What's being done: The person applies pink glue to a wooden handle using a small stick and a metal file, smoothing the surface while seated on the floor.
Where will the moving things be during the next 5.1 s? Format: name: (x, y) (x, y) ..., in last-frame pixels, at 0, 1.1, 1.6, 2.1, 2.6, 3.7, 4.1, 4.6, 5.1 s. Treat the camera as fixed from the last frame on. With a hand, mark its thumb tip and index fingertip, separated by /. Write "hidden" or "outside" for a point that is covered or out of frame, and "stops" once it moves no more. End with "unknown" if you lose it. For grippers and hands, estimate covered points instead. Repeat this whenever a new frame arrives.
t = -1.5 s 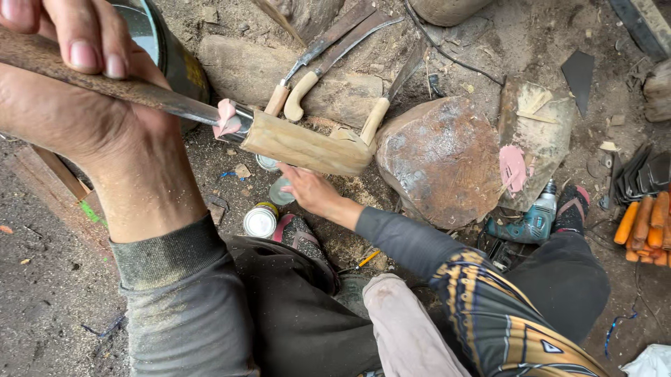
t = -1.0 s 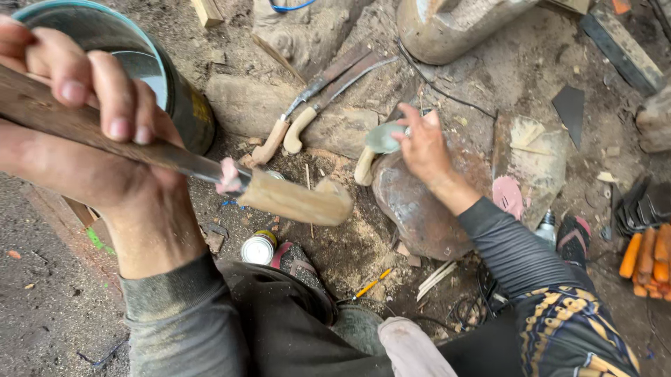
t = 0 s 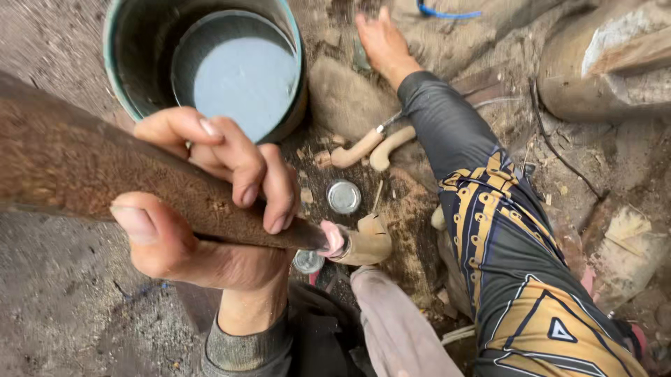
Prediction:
rusty machete with wooden handle: (231, 212) (262, 238) (280, 233) (270, 243) (123, 327) outside outside (207, 321) outside
small blue tin can: (344, 197) hidden (381, 178) (383, 187) stops
small yellow tin can: (308, 261) (308, 261) (308, 261) (325, 223) hidden (360, 191) stops
green-rimmed bucket: (208, 58) (208, 58) (208, 58) (208, 58) (208, 58) (237, 167) (267, 157) stops
left hand: (125, 211)/(213, 152) (149, 220)/(232, 144) (215, 187)/(224, 134) (192, 213)/(217, 146) outside/(46, 196) unknown
right hand: (375, 47)/(365, 30) (336, 207)/(330, 180) (373, 203)/(388, 161) (331, 230)/(327, 199) (311, 109)/(329, 101) (296, 189)/(293, 179) (325, 201)/(342, 165) (370, 342)/(330, 299) outside

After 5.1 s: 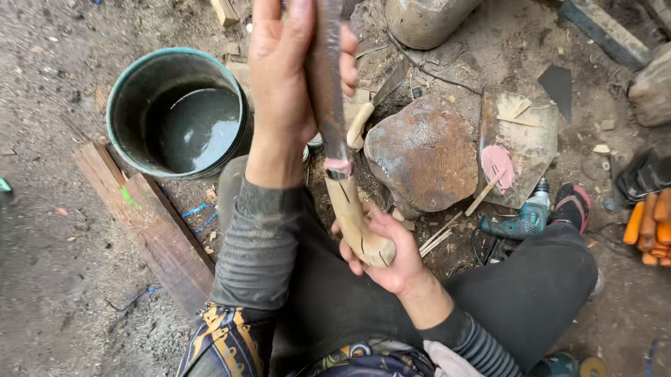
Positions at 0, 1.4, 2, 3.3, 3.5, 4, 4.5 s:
rusty machete with wooden handle: (329, 110) (532, 149) (521, 152) (526, 154) (527, 156) (517, 159) (536, 172)
left hand: outside (499, 227)/(507, 194) (504, 229)/(499, 201) (499, 217)/(486, 190) (491, 217)/(479, 188) (491, 219)/(482, 191) (496, 221)/(490, 196)
right hand: (381, 208)/(350, 208) (536, 234)/(523, 193) (545, 242)/(530, 195) (519, 251)/(537, 209) (515, 250)/(535, 209) (542, 258)/(544, 209) (536, 246)/(539, 206)

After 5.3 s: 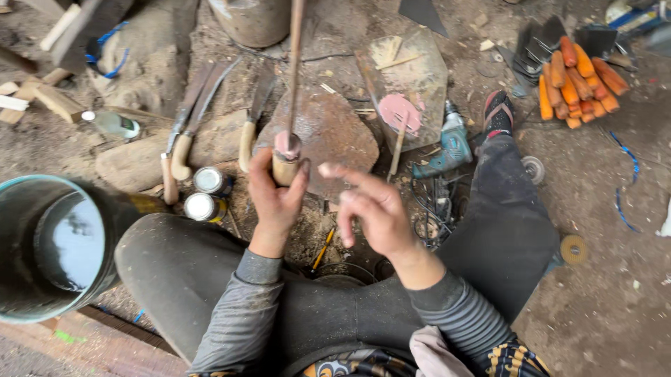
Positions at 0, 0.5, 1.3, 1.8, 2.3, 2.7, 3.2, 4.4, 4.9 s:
rusty machete with wooden handle: (292, 99) (228, 124) (286, 93) (317, 99) (314, 107) (312, 108) (312, 110) (303, 118) (283, 129)
left hand: (307, 164)/(272, 148) (304, 157)/(297, 160) (325, 161)/(309, 135) (337, 177)/(313, 145) (326, 189)/(301, 161) (325, 191)/(295, 159) (327, 188)/(297, 162) (327, 189)/(300, 163) (326, 204)/(306, 168)
right hand: (354, 193)/(336, 167) (414, 149)/(417, 134) (437, 122)/(436, 106) (362, 199)/(350, 153) (338, 180)/(310, 147) (337, 179)/(305, 157) (349, 183)/(324, 163) (327, 208)/(321, 163) (344, 220)/(334, 172)

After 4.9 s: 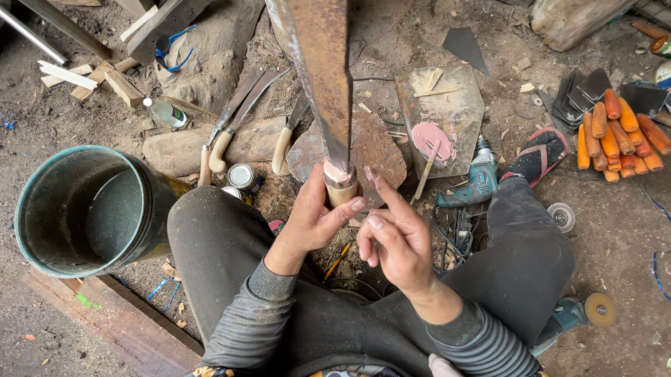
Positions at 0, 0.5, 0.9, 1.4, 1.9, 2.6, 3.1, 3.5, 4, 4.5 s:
rusty machete with wooden handle: (333, 126) (342, 125) (350, 123) (357, 117) (357, 114) (337, 113) (340, 117) (225, 79) (207, 100) (263, 65)
flat wooden glue stick: (427, 171) (427, 171) (427, 171) (427, 171) (427, 171) (427, 171) (427, 171) (427, 171) (431, 165) (450, 148)
left hand: (362, 203)/(348, 166) (364, 197)/(345, 162) (364, 201)/(349, 164) (359, 191)/(348, 156) (358, 184)/(334, 165) (358, 187)/(337, 164) (359, 188)/(341, 162) (301, 156)/(274, 137) (290, 147)/(260, 124) (268, 139)/(293, 129)
right hand: (378, 220)/(375, 173) (353, 222)/(360, 174) (369, 211)/(367, 174) (377, 194)/(368, 162) (364, 204)/(359, 169) (371, 203)/(365, 158) (363, 205)/(360, 171) (457, 146)/(458, 140) (427, 165)/(436, 170) (446, 162)/(446, 161)

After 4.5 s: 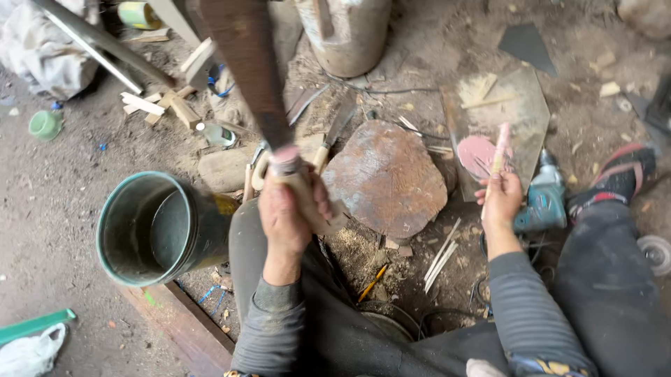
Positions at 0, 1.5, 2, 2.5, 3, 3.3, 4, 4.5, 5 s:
rusty machete with wooden handle: (269, 113) (297, 147) (308, 146) (306, 146) (305, 150) (303, 148) (308, 143) (313, 148) (317, 153)
flat wooden glue stick: (497, 162) (335, 254) (340, 251) (343, 243) (334, 244) (334, 262) (345, 243) (356, 252) (330, 251)
left hand: (274, 186)/(305, 168) (262, 223)/(315, 210) (267, 221)/(322, 199) (264, 215)/(322, 199) (264, 219)/(321, 204) (265, 216)/(316, 206) (272, 216)/(315, 212) (275, 218)/(315, 206) (280, 228)/(317, 201)
right hand: (496, 174)/(496, 173) (390, 241)/(389, 234) (389, 239)/(388, 231) (382, 229)/(385, 224) (392, 234)/(392, 227) (388, 245)/(384, 238) (400, 233)/(397, 223) (406, 241)/(401, 231) (392, 235)/(393, 226)

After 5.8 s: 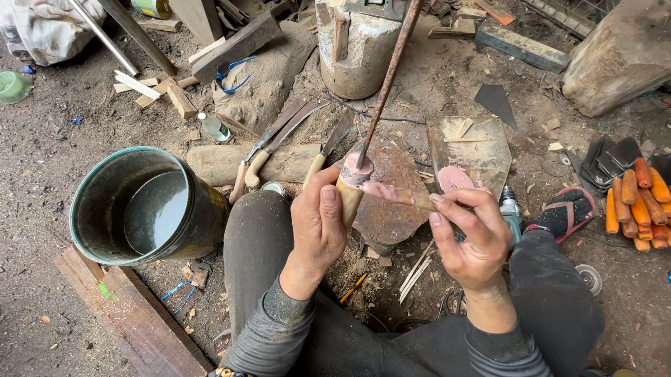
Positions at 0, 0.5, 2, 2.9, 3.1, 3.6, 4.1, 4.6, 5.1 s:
rusty machete with wooden handle: (372, 126) (378, 127) (180, 90) (179, 107) (179, 115) (176, 118) (188, 130) (188, 150) (186, 139)
flat wooden glue stick: (401, 196) (399, 201) (343, 229) (343, 232) (339, 224) (345, 238) (341, 248) (349, 247) (353, 231)
left hand: (332, 186)/(344, 173) (337, 185)/(346, 175) (245, 208)/(281, 178) (250, 211)/(272, 172) (260, 215)/(272, 170) (253, 220)/(262, 164) (266, 227)/(288, 190) (261, 229)/(288, 195) (253, 230)/(287, 194)
right hand: (435, 214)/(440, 203) (436, 217)/(443, 207) (364, 255)/(359, 241) (356, 260)/(365, 239) (355, 255)/(360, 235) (364, 270)/(367, 255) (359, 279)/(361, 261) (370, 282)/(368, 259) (381, 263)/(380, 244)

